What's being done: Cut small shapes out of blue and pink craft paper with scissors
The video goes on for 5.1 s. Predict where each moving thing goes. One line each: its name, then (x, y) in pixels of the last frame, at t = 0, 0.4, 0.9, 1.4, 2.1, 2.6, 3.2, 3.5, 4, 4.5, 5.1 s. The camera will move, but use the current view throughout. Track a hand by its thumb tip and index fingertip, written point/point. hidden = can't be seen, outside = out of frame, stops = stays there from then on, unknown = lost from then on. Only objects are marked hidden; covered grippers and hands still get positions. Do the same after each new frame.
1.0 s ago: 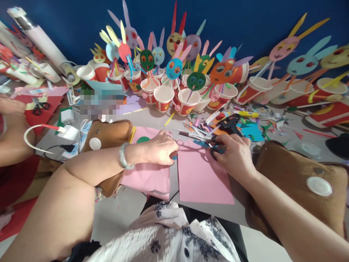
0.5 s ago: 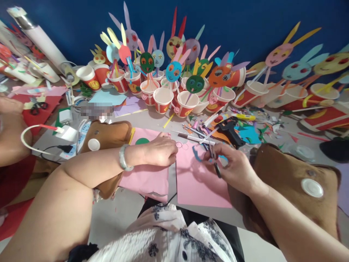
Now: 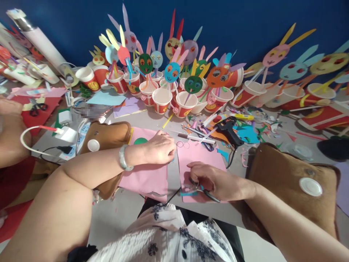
black-handled scissors: (202, 189) (214, 174) (212, 163) (211, 157) (226, 149) (230, 148) (234, 151) (215, 163) (214, 161) (224, 155) (203, 161)
blue paper piece: (189, 194) (202, 180) (195, 170) (190, 159) (197, 151) (197, 138) (200, 153) (188, 168) (191, 166) (194, 159) (195, 125)
pink paper sheet with drawn circle: (202, 172) (219, 167) stops
left hand: (171, 152)/(166, 155) (170, 151)/(168, 154) (176, 141)/(177, 147) (186, 162)/(178, 160) (187, 150)/(178, 154) (188, 140)/(180, 146) (192, 154)/(188, 155) (197, 167)/(194, 161) (192, 165)/(191, 162) (188, 162)/(187, 160) (188, 135)/(183, 138)
right hand: (196, 197)/(201, 188) (207, 186)/(211, 180) (201, 175)/(209, 171) (194, 167)/(202, 163) (205, 151)/(212, 151) (207, 151)/(212, 151) (207, 151)/(216, 154) (197, 169)/(205, 165) (192, 171)/(199, 166) (201, 156)/(209, 159) (192, 165)/(205, 164)

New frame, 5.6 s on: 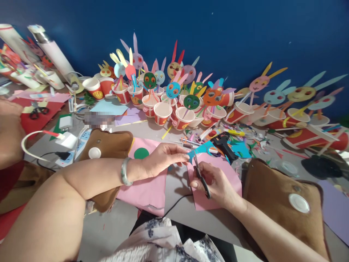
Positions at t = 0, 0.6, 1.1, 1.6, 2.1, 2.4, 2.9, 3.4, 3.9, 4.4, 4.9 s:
blue paper piece: (198, 151) (200, 153) (200, 153) (199, 154) (199, 154) (199, 152) (199, 153) (197, 155) (194, 156) (190, 154) (188, 153)
left hand: (194, 158)/(190, 159) (193, 161)/(191, 161) (193, 162)/(191, 164) (192, 161)/(189, 163) (193, 162)/(191, 163) (194, 161)/(191, 163) (193, 160)/(190, 161) (194, 165)/(187, 164) (189, 161)/(183, 162) (188, 159)/(185, 157) (187, 156)/(183, 154)

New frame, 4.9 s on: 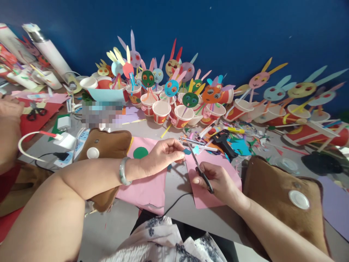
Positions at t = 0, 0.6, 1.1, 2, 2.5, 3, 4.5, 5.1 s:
black-handled scissors: (199, 169) (211, 172) (214, 170) (197, 173) (197, 173) (197, 173) (213, 172) (200, 170)
blue paper piece: (188, 151) (189, 175) (190, 173) (187, 156) (187, 158) (187, 157) (191, 171) (189, 152)
left hand: (186, 154)/(183, 153) (184, 173)/(186, 174) (190, 174)/(188, 174) (189, 159)/(186, 159) (189, 161)/(187, 162) (189, 160)/(185, 160) (189, 175)/(186, 173) (187, 152)/(184, 154)
right hand: (191, 177)/(206, 179) (191, 175)/(198, 174) (192, 173)/(205, 178) (185, 177)/(199, 178) (185, 181)/(198, 179) (186, 180)/(203, 181) (192, 174)/(197, 170) (189, 177)/(197, 173)

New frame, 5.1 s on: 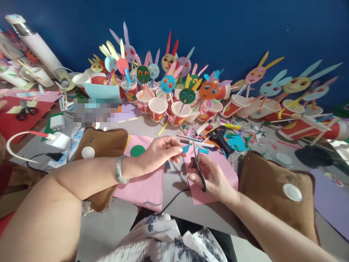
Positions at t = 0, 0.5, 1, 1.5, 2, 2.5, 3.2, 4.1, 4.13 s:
black-handled scissors: (197, 166) (194, 168) (194, 167) (194, 167) (194, 168) (193, 168) (194, 167) (212, 163) (212, 164)
blue paper piece: (186, 148) (187, 153) (187, 154) (186, 154) (186, 153) (186, 153) (185, 153) (188, 166) (189, 166)
left hand: (184, 148)/(181, 151) (186, 154)/(183, 154) (186, 155)/(184, 155) (188, 161)/(185, 157) (186, 157)/(184, 158) (185, 156)/(183, 155) (184, 156)/(182, 156) (186, 161)/(184, 168) (186, 159)/(184, 167)
right hand: (186, 174)/(194, 170) (183, 178)/(193, 174) (183, 177)/(195, 174) (183, 177)/(194, 175) (185, 178)/(195, 175) (184, 177)/(195, 176) (183, 177)/(194, 176) (192, 166)/(197, 168) (192, 167)/(197, 168)

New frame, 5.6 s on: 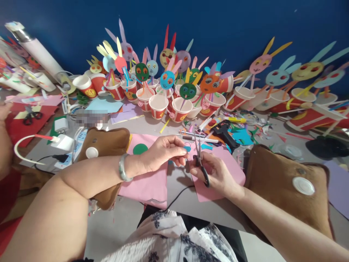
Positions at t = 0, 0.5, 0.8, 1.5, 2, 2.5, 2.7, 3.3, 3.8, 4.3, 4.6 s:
black-handled scissors: (200, 162) (198, 165) (204, 162) (216, 164) (210, 163) (200, 162) (204, 161) (205, 157) (197, 164) stops
blue paper piece: (187, 149) (187, 152) (190, 154) (193, 164) (191, 163) (187, 149) (186, 147) (182, 139) (186, 147) (187, 150) (188, 150)
left hand: (187, 150)/(185, 149) (188, 154)/(185, 153) (189, 153)/(186, 156) (191, 163)/(188, 166) (190, 165)/(185, 166) (189, 152)/(184, 155) (187, 150)/(184, 153) (184, 141)/(178, 145) (186, 149)/(181, 152) (188, 153)/(183, 154) (188, 154)/(184, 154)
right hand: (188, 167)/(196, 168) (186, 174)/(191, 170) (191, 167)/(195, 166) (194, 165)/(200, 164) (192, 167)/(198, 165) (188, 173)/(196, 167) (191, 170)/(197, 165) (192, 163)/(195, 158) (186, 173)/(190, 171) (184, 176)/(192, 174) (185, 175)/(193, 174)

